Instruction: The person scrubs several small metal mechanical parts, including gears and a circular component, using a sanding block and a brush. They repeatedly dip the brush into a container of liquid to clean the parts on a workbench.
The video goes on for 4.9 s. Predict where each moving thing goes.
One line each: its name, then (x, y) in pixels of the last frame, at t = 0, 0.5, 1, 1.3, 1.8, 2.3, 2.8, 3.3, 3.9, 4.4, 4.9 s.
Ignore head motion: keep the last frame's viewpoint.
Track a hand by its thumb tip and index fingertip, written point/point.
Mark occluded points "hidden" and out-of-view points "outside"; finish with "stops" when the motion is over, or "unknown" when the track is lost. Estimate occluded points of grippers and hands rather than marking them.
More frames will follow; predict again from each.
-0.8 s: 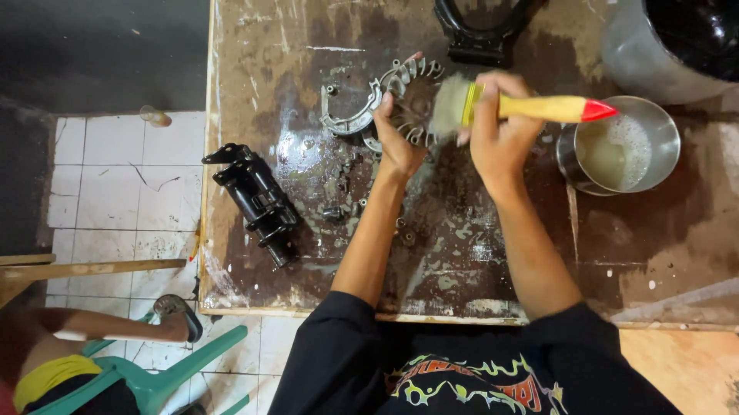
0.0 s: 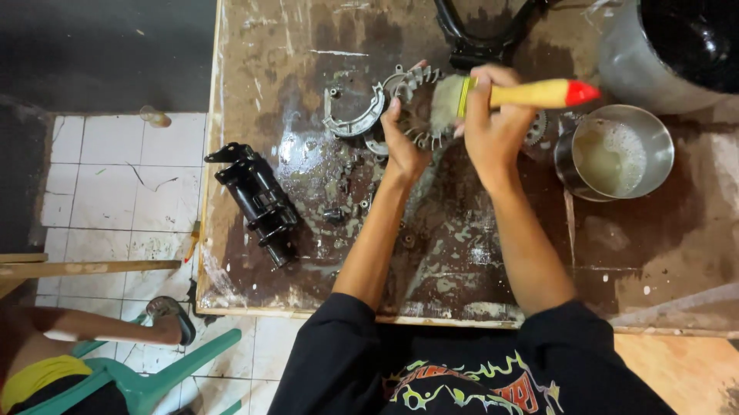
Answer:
yellow paintbrush with red tip: (514, 97) (490, 128) (471, 120) (499, 112) (469, 135) (496, 115) (506, 100) (449, 133) (451, 143) (500, 112) (527, 98)
round finned metal flywheel: (420, 108) (420, 115) (416, 110) (418, 114) (412, 115) (408, 124) (414, 123) (408, 126) (403, 127) (399, 120) (412, 131)
left hand: (395, 97)/(432, 77) (394, 100)/(429, 78) (385, 105)/(419, 76) (384, 108)/(431, 97) (375, 110)/(420, 88) (379, 114)/(418, 104) (384, 111)/(421, 108) (382, 110)/(423, 112) (369, 112)/(409, 106) (365, 112)/(407, 102) (382, 132)/(408, 108)
right hand: (477, 87)/(473, 81) (461, 102)/(456, 92) (443, 104)/(438, 96) (454, 97)/(450, 91) (441, 120)/(441, 112) (447, 101)/(444, 93) (459, 83)/(454, 78) (419, 112)/(418, 100) (418, 133)/(416, 127) (447, 108)/(442, 103) (479, 85)/(470, 85)

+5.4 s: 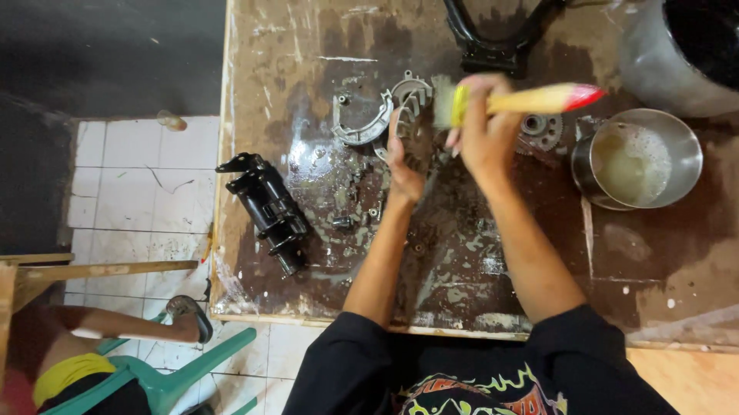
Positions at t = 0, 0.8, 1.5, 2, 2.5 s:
yellow paintbrush with red tip: (514, 101) (551, 95) (468, 123) (478, 126) (506, 131)
round finned metal flywheel: (418, 130) (409, 119) stops
left hand: (389, 139)/(409, 108) (392, 135)/(394, 108) (372, 135)/(390, 98) (382, 139)/(396, 89) (359, 111)/(388, 73)
right hand: (480, 87)/(469, 91) (512, 76)/(494, 77) (445, 105)/(436, 113) (457, 113)/(448, 117) (472, 114)/(473, 102)

